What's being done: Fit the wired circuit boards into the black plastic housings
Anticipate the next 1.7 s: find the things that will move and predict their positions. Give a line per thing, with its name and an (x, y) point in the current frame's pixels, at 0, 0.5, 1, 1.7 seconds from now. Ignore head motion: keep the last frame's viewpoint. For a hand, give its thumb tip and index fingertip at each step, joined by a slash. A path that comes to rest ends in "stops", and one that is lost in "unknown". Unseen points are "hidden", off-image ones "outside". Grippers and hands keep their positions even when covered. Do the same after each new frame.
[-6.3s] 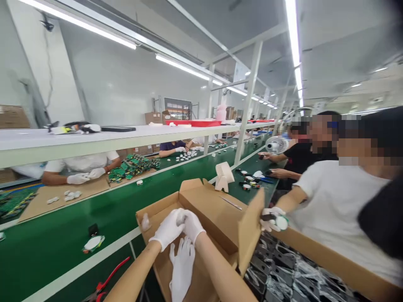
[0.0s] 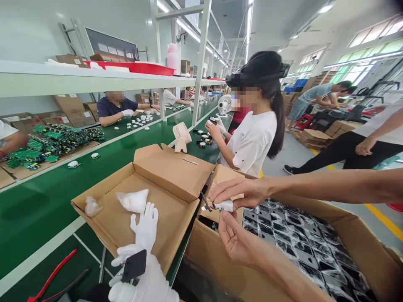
wired circuit board with black plug cover: (131, 268) (132, 273) stops
right hand: (238, 209)/(217, 201) (237, 215)/(228, 204) (235, 210)/(227, 202) (227, 208)/(215, 200)

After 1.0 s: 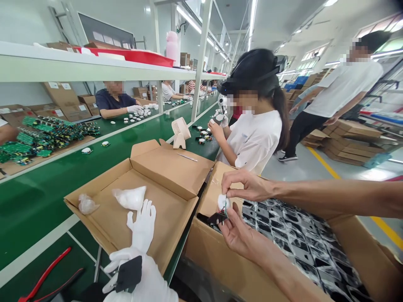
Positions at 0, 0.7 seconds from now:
right hand: (234, 209)/(227, 200) (227, 207)/(215, 198)

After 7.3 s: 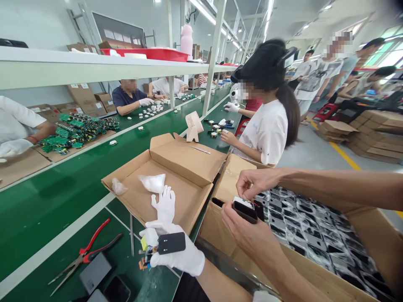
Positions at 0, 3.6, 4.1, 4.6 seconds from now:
wired circuit board with black plug cover: (152, 248) (158, 255) (170, 268) (178, 261)
black plastic housing: (98, 297) (98, 297) (98, 297) outside
left hand: (153, 237)/(162, 222) outside outside outside
right hand: (255, 211)/(236, 202) (74, 227)/(76, 219) (148, 204)/(148, 197) (191, 262)/(172, 236)

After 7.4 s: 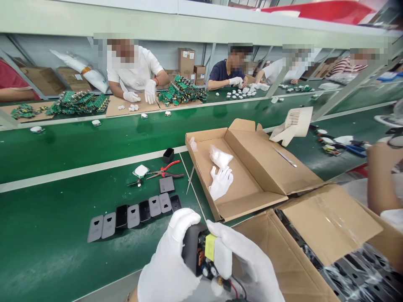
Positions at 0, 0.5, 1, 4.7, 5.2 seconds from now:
black plastic housing: (193, 249) (195, 248) (196, 246) (196, 259) (193, 255)
left hand: (203, 260)/(196, 220) (198, 253)/(200, 221) (198, 250)/(200, 220) (202, 274)/(205, 230) (197, 263)/(194, 227)

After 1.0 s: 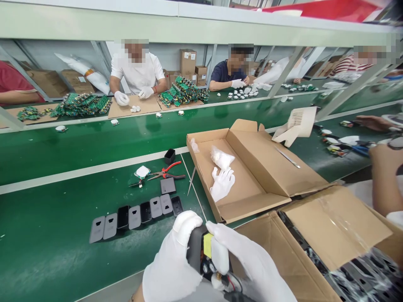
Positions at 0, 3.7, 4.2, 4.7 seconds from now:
wired circuit board with black plug cover: hidden hidden (214, 264) (208, 253)
black plastic housing: (197, 248) (198, 260) (195, 257) hidden
left hand: (199, 252)/(200, 222) (202, 277)/(205, 232) (197, 265)/(194, 229) unknown

